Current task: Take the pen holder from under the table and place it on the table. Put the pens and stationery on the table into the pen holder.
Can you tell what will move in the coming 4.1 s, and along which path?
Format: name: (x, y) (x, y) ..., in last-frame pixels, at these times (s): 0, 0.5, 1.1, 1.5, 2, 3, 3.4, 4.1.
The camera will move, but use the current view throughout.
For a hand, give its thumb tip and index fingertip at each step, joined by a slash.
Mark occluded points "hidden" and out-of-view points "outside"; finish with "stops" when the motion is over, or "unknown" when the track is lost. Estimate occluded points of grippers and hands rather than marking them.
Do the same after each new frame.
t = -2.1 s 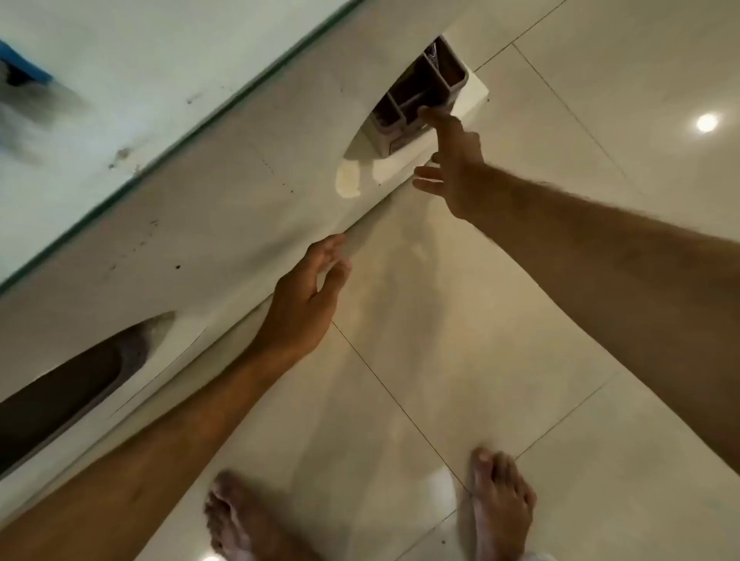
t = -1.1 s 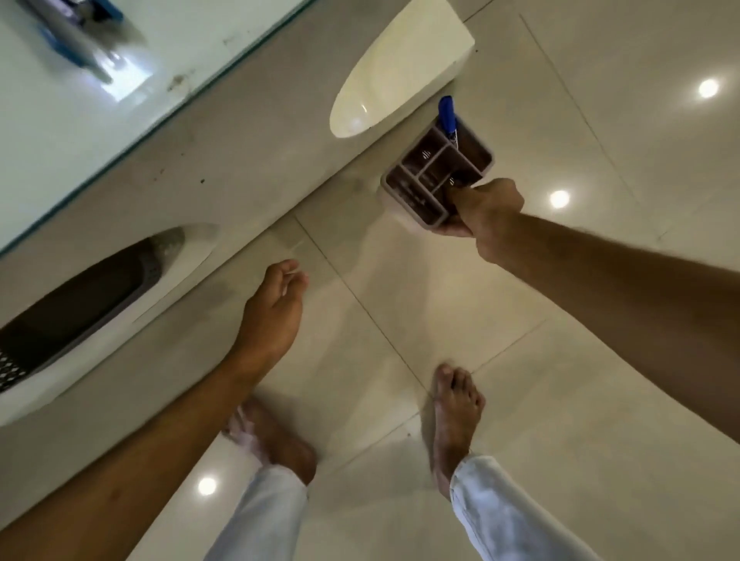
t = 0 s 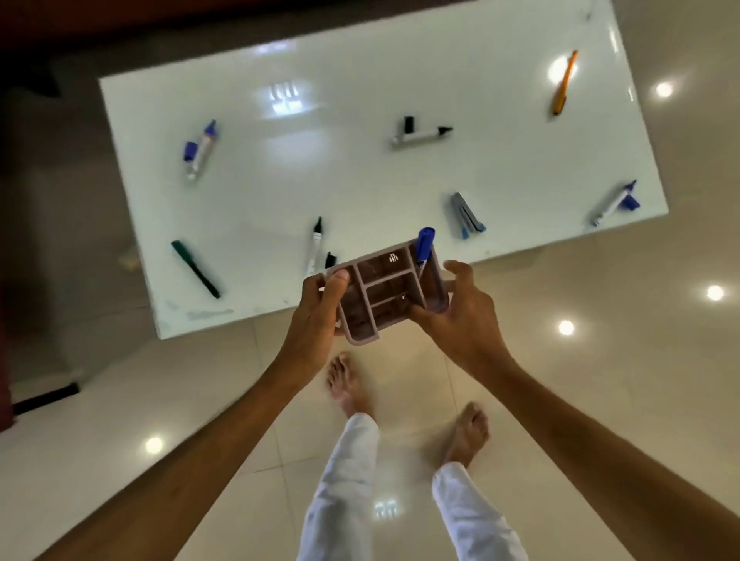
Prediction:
brown pen holder: (387, 289) (345, 201) (323, 146) (314, 149) stops
silver and blue stapler: (466, 215) (466, 215) (466, 215) (465, 216) (463, 216) (328, 134) (330, 151) (310, 151)
left hand: (343, 268)/(348, 275) (264, 168)/(314, 186) (252, 120)/(288, 139) (284, 149)/(272, 151) (290, 164)/(276, 152) (286, 165)/(282, 170) (283, 169)/(283, 174) (233, 235)/(243, 234)
right hand: (402, 302)/(438, 267) (363, 221)/(380, 203) (347, 161)/(355, 140) (424, 177)/(426, 159) (460, 231)/(472, 217) (323, 115)/(335, 111) (329, 134)/(340, 136) (330, 145)/(323, 136)

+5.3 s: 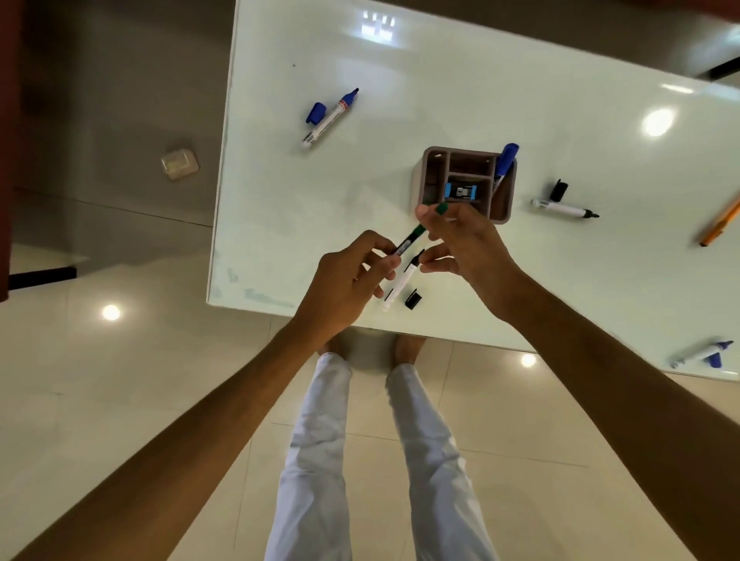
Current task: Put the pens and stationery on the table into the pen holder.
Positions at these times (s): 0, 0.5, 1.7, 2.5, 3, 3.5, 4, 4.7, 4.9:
green pen: (413, 236) (484, 179) (443, 159) stops
orange pen: (721, 222) (721, 222) (721, 222) (735, 215) (659, 170) (544, 113) (448, 159) (439, 145) (439, 145)
left hand: (395, 256)/(392, 255) (339, 227)/(340, 228) (439, 197)/(419, 184) (440, 197)/(424, 184) (439, 196)/(420, 183) (440, 191)/(422, 182) (343, 215)/(358, 220) (275, 220)/(286, 228) (275, 225)/(285, 230)
right hand: (419, 214)/(425, 219) (497, 169)/(496, 176) (651, 261)/(642, 253) (717, 256)/(709, 253) (671, 192)/(673, 184) (568, 90)/(567, 102) (460, 153)/(457, 146) (367, 123)/(346, 92) (351, 150)/(314, 123)

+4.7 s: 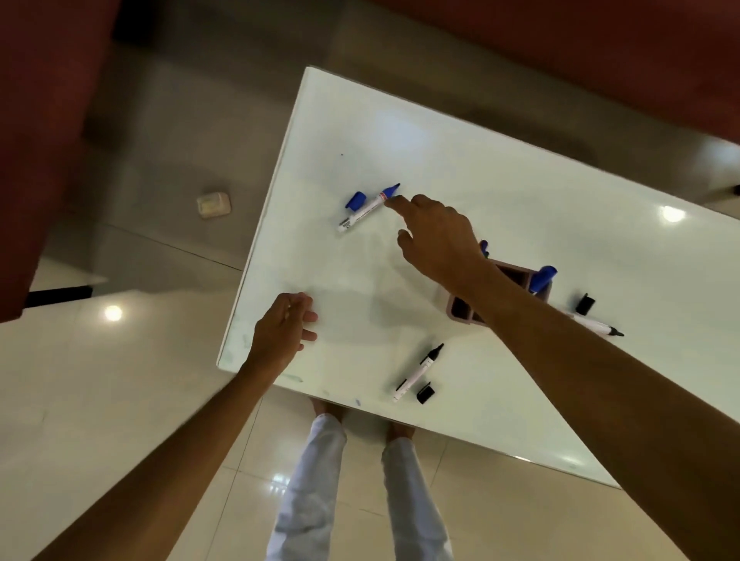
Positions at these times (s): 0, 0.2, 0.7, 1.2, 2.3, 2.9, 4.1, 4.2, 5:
white marker with blue tip: (369, 208) (369, 208) (372, 231) (508, 169) (522, 242) (456, 302) (436, 338) (432, 340) (521, 345)
blue marker cap: (356, 201) (356, 201) (356, 201) (356, 201) (398, 239) (380, 256) (407, 311) (403, 313) (496, 313)
left hand: (301, 298)/(310, 304) (300, 302)/(309, 306) (294, 299)/(298, 303) (354, 231)/(335, 213) (403, 243)/(398, 237) (374, 246)/(371, 249) (398, 295)/(384, 306) (392, 297)/(380, 310) (437, 272)/(435, 279)
right hand: (407, 225)/(391, 192) (386, 241)/(354, 211) (385, 234)/(386, 233) (532, 188)/(521, 191) (559, 275)/(549, 272) (503, 329)/(492, 323) (442, 347)/(432, 337) (433, 346)/(425, 342) (529, 349)/(520, 355)

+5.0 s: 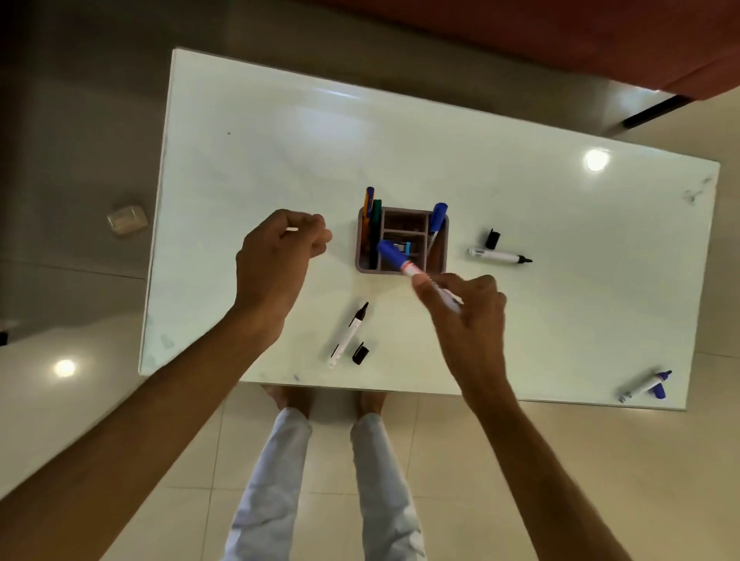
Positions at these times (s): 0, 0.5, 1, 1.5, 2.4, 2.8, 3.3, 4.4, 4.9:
white marker with blue tip: (421, 278) (489, 240) (435, 237) stops
blue marker cap: (391, 252) (514, 232) (444, 224) stops
white marker with black tip: (348, 335) (348, 335) (348, 335) (348, 335) (345, 310) (334, 327) (347, 320) (353, 306) (411, 266)
black marker cap: (361, 354) (361, 354) (361, 354) (361, 354) (397, 340) (410, 331) (387, 331) hidden hidden
left hand: (318, 219)/(321, 228) (352, 252)/(353, 254) (345, 255)/(347, 259) (332, 288)/(337, 290) (331, 332)/(323, 336) (304, 329)/(314, 331) (320, 319)/(328, 320) (321, 286)/(334, 310) (354, 219)/(351, 260)
right hand: (420, 276)/(418, 286) (486, 238)/(483, 239) (459, 241)/(461, 229) (444, 307)/(438, 306) (393, 349)/(397, 336) (416, 327)/(409, 322) (394, 329)/(383, 321) (396, 279)/(384, 302) (450, 281)/(446, 282)

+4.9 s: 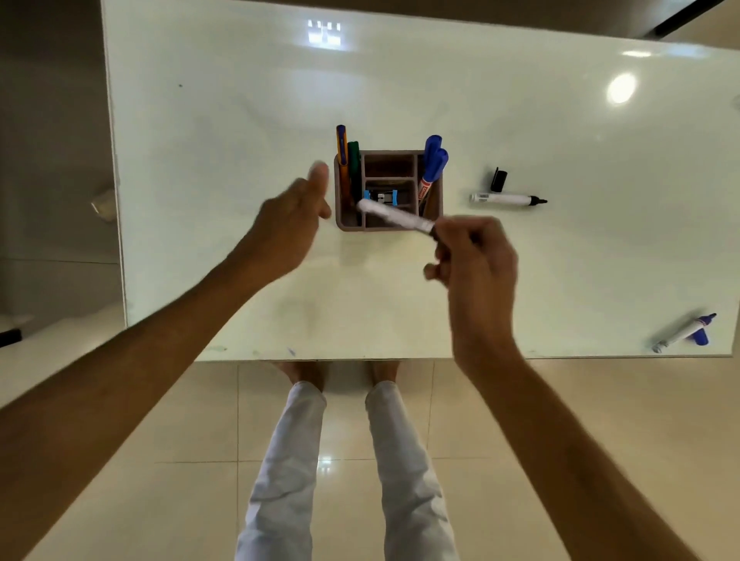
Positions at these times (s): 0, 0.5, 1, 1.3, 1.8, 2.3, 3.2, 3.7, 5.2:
white marker with black tip: (399, 217) (394, 155) (370, 160) stops
black marker cap: hidden (434, 132) (357, 150) stops
white marker with black tip: (508, 199) (508, 199) (508, 199) (508, 199) (508, 199) (514, 222) (640, 292) (594, 275) (444, 207)
black marker cap: (498, 180) (498, 180) (498, 180) (498, 180) (498, 180) (498, 180) (491, 203) (493, 302) (375, 225)
left hand: (324, 166)/(329, 218) (323, 192)/(320, 220) (328, 201)/(325, 228) (338, 224)/(339, 250) (408, 259)/(403, 286) (436, 251)/(427, 277) (492, 207)/(498, 197) (506, 288)/(499, 293) (361, 223)/(375, 215)
right hand: (443, 229)/(438, 231) (410, 117)/(412, 130) (461, 167)/(444, 168) (480, 253)/(467, 253) (515, 260)/(520, 229) (532, 240)/(534, 233) (626, 291)/(618, 287) (584, 274)/(573, 269) (402, 214)/(399, 212)

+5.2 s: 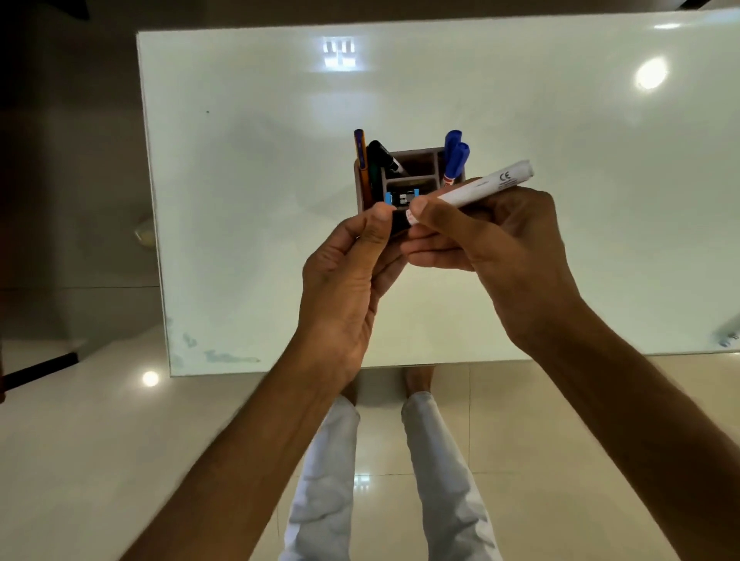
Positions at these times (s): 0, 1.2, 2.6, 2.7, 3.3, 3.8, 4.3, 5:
white marker with black tip: (468, 193) (430, 151) hidden hidden (554, 187) hidden hidden hidden
black marker cap: (398, 221) (433, 138) hidden hidden hidden hidden hidden hidden
white marker with blue tip: outside outside outside outside (674, 282) outside outside outside
blue marker cap: outside outside outside outside outside outside outside (724, 308)
left hand: (383, 218)/(396, 211) (332, 216)/(358, 222) (712, 298)/(700, 313) (720, 303)/(706, 318) (638, 288)/(633, 303) (649, 320)/(647, 325) outside outside
right hand: (424, 207)/(422, 207) (444, 121)/(449, 117) outside outside (670, 309)/(679, 309) outside outside outside

